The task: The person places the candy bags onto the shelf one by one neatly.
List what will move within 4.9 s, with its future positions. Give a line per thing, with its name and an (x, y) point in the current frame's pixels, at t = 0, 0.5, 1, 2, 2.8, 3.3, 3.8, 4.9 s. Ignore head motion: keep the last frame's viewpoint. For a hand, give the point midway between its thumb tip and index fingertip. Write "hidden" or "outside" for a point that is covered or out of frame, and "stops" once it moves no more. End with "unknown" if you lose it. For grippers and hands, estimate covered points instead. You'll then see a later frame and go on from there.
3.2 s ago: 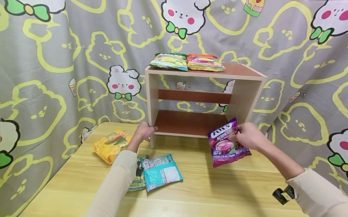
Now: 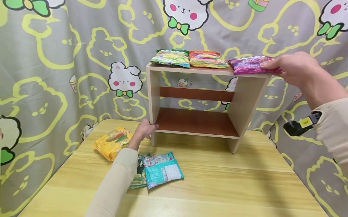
purple Fox's berries candy bag: (253, 65) (248, 65) (244, 65) stops

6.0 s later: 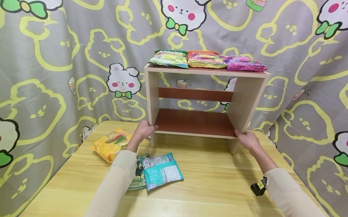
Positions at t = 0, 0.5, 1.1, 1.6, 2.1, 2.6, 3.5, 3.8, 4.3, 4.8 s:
left hand: (155, 127) (155, 127) (155, 128) (155, 128) (155, 126) (155, 128) (155, 139) (161, 149) (167, 156) (166, 158)

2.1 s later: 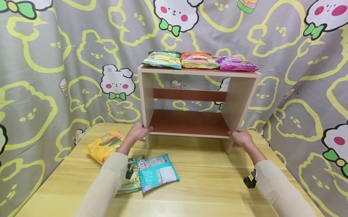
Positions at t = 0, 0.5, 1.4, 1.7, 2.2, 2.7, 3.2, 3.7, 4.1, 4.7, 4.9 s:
teal Fox's candy bag: (158, 172) (158, 172) (158, 172) (158, 172) (158, 172) (158, 172) (160, 170) (165, 164) (167, 158) (175, 159) (176, 162)
left hand: (150, 127) (150, 129) (150, 140) (156, 150) (162, 157) (162, 159) (163, 160) (166, 156) (170, 151) (181, 152) (184, 156)

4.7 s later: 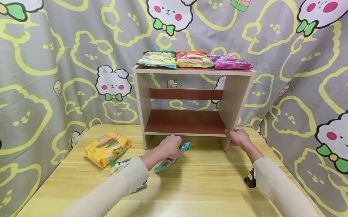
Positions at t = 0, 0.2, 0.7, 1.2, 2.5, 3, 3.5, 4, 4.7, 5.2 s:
teal Fox's candy bag: (172, 159) (173, 162) (178, 167) (177, 167) (177, 166) (177, 165) (181, 164) (186, 159) (191, 128) (194, 126)
left hand: (178, 152) (181, 156) (188, 165) (175, 156) (173, 161) (174, 158) (180, 156) (187, 149) (186, 119) (186, 118)

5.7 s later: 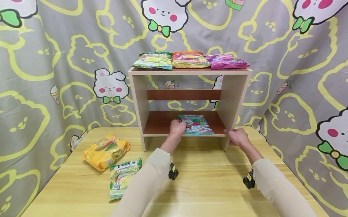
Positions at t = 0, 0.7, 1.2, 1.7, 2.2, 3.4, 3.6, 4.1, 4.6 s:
teal Fox's candy bag: (195, 125) (196, 125) (195, 124) (200, 122) (204, 120) (209, 119) stops
left hand: (182, 122) (190, 123) (207, 139) unknown

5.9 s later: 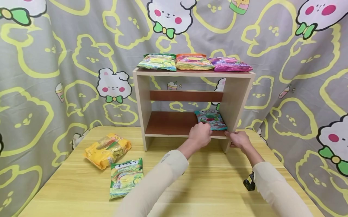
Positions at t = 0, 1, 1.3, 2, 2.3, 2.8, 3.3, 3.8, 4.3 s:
green Fox's spring tea candy bag: (127, 178) (127, 178) (127, 178) (127, 178) (127, 178) (127, 177) (140, 173) (161, 170) (162, 170)
left hand: (210, 134) (171, 143) (157, 148) (135, 154) (132, 164) (131, 168) (145, 165) (165, 162) (166, 159)

